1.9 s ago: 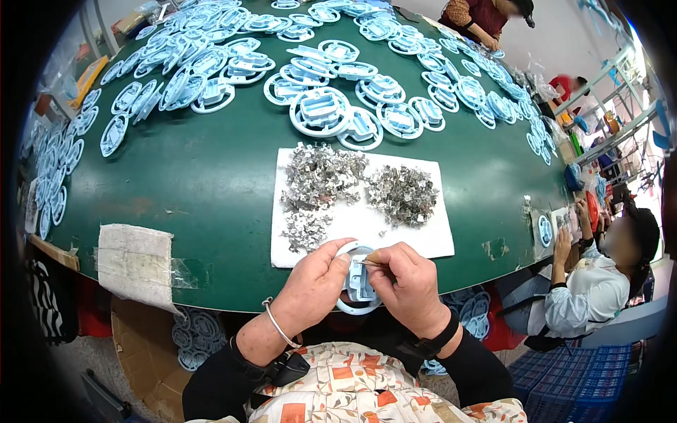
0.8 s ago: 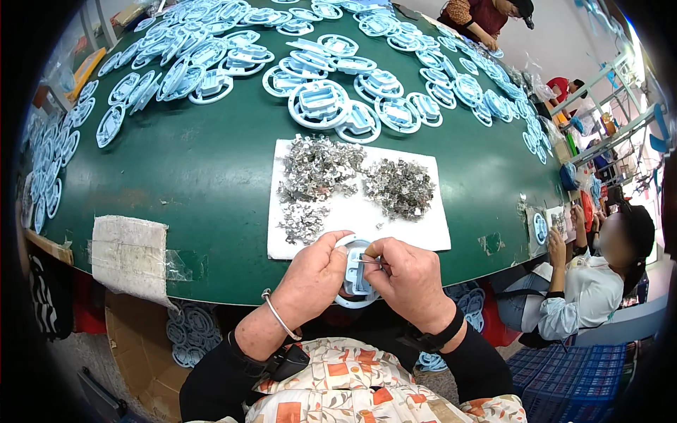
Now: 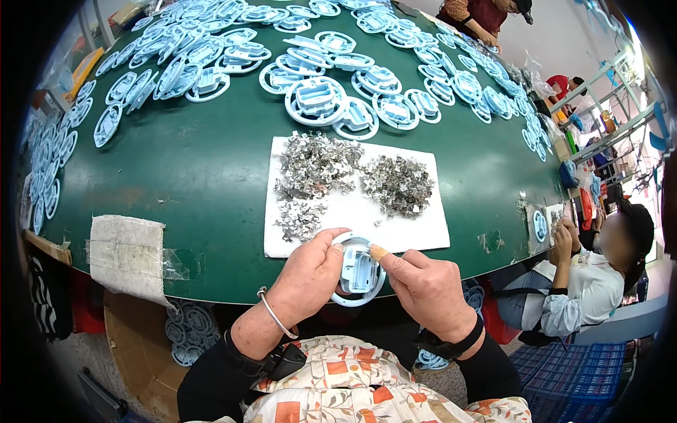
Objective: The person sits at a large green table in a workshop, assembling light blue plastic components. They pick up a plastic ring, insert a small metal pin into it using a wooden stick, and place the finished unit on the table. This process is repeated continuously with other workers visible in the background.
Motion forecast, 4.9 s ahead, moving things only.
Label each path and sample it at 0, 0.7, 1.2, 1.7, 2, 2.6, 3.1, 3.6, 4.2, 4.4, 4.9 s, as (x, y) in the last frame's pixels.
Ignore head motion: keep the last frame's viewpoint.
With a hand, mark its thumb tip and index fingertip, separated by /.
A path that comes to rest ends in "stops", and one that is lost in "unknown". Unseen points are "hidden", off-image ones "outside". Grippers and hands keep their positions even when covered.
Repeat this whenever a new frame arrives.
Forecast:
light blue plastic ring: (357, 270) (357, 270) (359, 269) (384, 297) (347, 280) (309, 306) (179, 347) hidden hidden hidden hidden
light blue plastic ring: (316, 99) (316, 99) (316, 99) (316, 99) (316, 99) (316, 99) (316, 99) (315, 99) (375, 109) (408, 207) (373, 290)
thin metal tweezers: hidden hidden (396, 252) (401, 255) (401, 257) (411, 251) (429, 230) (424, 240) (444, 227) (452, 222) (413, 213)
left hand: (339, 247)/(347, 236) (341, 249)/(349, 236) (342, 247)/(355, 234) (362, 277)/(375, 244) (353, 267)/(380, 261) (299, 288)/(357, 290) (164, 347)/(155, 339) (324, 119)/(320, 70) (363, 136)/(387, 58) (388, 229)/(447, 151) (390, 277)/(388, 244)
right hand: (393, 274)/(375, 250) (394, 272)/(379, 255) (391, 266)/(393, 246) (405, 271)/(390, 271) (397, 275)/(398, 255) (392, 272)/(392, 266) (414, 241)/(408, 246) (412, 245)/(407, 247) (417, 242)/(411, 238) (432, 230)/(419, 216) (406, 274)/(394, 270)

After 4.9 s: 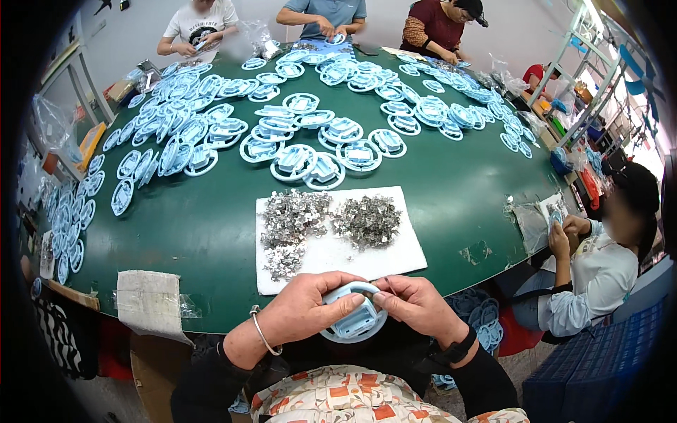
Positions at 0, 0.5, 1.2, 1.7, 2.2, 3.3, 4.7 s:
light blue plastic ring: (352, 313) (339, 314) (339, 318) (340, 318) (332, 324) (339, 286) (339, 290)
thin metal tweezers: (379, 242) (345, 241) (327, 229) (337, 227) (352, 265) (399, 272) hidden
small metal clip: hidden hidden hidden hidden (336, 275) (370, 286) (360, 276)
left hand: (360, 299)/(359, 272) (324, 295)/(341, 283) (331, 288)/(344, 290) (329, 283)/(344, 289) (324, 273)/(343, 282) (311, 265)/(318, 254) (347, 292)/(333, 262)
right hand: (379, 295)/(370, 294) (350, 249)/(349, 241) (336, 235)/(334, 228) (340, 239)/(338, 234) (342, 275)/(340, 270) (377, 293)/(376, 289) (368, 283)/(369, 276)

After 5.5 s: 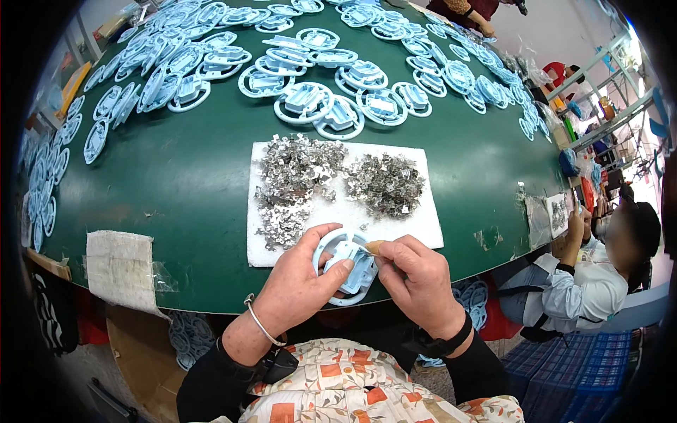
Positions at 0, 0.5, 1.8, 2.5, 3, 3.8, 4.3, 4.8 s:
light blue plastic ring: (346, 266) (345, 268) (367, 296) (325, 282) (363, 274) (341, 277) (349, 291) (353, 280)
thin metal tweezers: (366, 251) hidden (385, 254) hidden hidden (358, 229) (376, 257) (402, 234)
left hand: (349, 264)/(337, 233) (348, 262)/(337, 232) (356, 288)/(372, 243) (331, 254)/(363, 254) (339, 261)/(358, 239) (341, 254)/(338, 240) (359, 261)/(353, 258) (354, 261)/(353, 246)
right hand: (378, 266)/(373, 247) (377, 272)/(370, 247) (385, 276)/(376, 281) (361, 296)/(352, 267) (371, 327)/(382, 286) (367, 233)/(371, 226) (376, 265)/(373, 252) (383, 264)/(384, 260)

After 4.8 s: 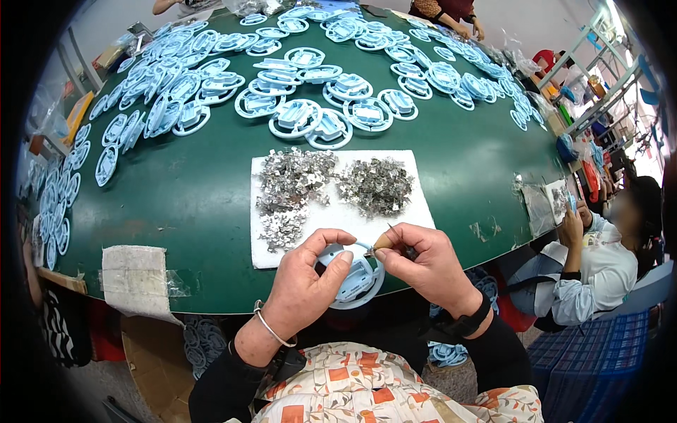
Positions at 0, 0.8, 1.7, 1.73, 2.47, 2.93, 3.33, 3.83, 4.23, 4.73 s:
light blue plastic ring: (350, 275) (345, 266) (351, 275) (352, 275) (326, 279) (325, 283) (351, 321) (334, 313) stops
thin metal tweezers: (392, 228) (368, 250) (401, 246) (402, 247) (366, 258) (379, 246) (375, 251) (319, 220) stops
left hand: (349, 256)/(349, 243) (344, 258)/(334, 226) (342, 263)/(336, 231) (344, 267)/(338, 235) (317, 253)/(353, 256) (322, 263)/(356, 266) (339, 304)/(350, 281) (323, 300)/(335, 275) (329, 297)/(342, 278) (330, 291)/(343, 282)
right hand: (377, 258)/(378, 254) (372, 260)/(376, 252) (379, 254)/(377, 251) (380, 256)/(376, 256) (365, 267)/(361, 246) (348, 271)/(347, 256) (364, 265)/(362, 252) (326, 228)/(326, 220) stops

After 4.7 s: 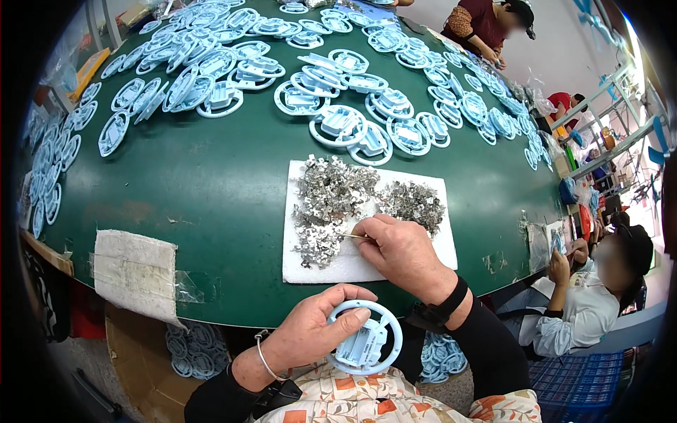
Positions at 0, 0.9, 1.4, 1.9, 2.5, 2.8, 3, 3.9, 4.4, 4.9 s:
light blue plastic ring: (363, 337) (378, 304) (382, 295) (379, 290) (381, 292) (383, 292) (379, 291) (381, 291) (379, 290) (407, 317)
thin metal tweezers: (357, 237) (433, 257) (432, 264) (403, 263) (406, 280) (400, 284) (391, 296) (394, 285) (395, 278) (413, 284)
left hand: (364, 312)/(371, 302) (371, 280)/(376, 273) (387, 290)/(385, 256) (383, 290)/(372, 257) (386, 292)/(375, 258) (385, 291)/(374, 257) (384, 290)/(372, 257) (384, 291)/(372, 258) (379, 288)/(372, 255) (392, 309)/(406, 274)
right hand: (362, 244)/(362, 234) (413, 278)/(408, 278) (416, 285)/(409, 285) (402, 281)/(407, 277) (413, 287)/(408, 269) (405, 297)/(400, 266) (399, 300)/(394, 268) (417, 297)/(405, 279) (417, 287)/(409, 272) (431, 302)/(416, 302)

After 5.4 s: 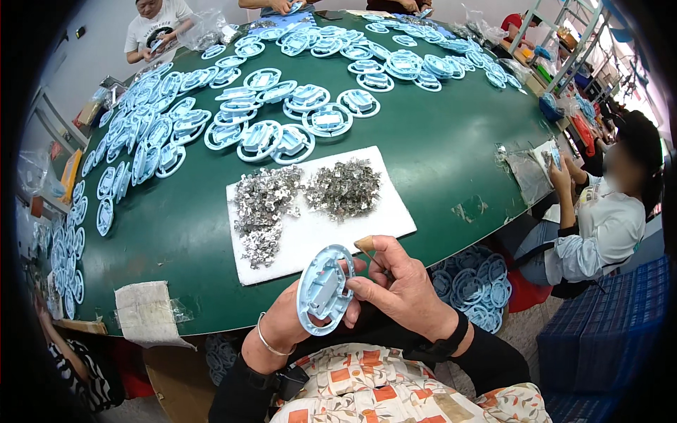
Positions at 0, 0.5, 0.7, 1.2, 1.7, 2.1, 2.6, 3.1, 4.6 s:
light blue plastic ring: (326, 289) (284, 321) (235, 366) hidden hidden hidden hidden hidden hidden
light blue plastic ring: (259, 141) (259, 141) (259, 141) (259, 141) (263, 137) (292, 135) (357, 243) (348, 300) (319, 299)
thin metal tweezers: (372, 259) (389, 217) (403, 203) (392, 224) (399, 224) (404, 219) (412, 211) hidden (330, 228)
left hand: (332, 279)/(360, 267) (277, 308)/(331, 298) (226, 362)/(269, 345) (215, 363)/(221, 368) (280, 155)/(268, 118) (295, 172)/(289, 96) (347, 277)/(336, 197) (340, 287)/(349, 278) (312, 261)/(319, 261)
right hand: (355, 278)/(358, 250) (378, 243)/(368, 243) (391, 221)/(381, 228) (383, 231)/(378, 233) (387, 231)/(382, 233) (388, 231)/(382, 229) (390, 232)/(374, 234) (363, 277)/(357, 274) (322, 255)/(322, 255)

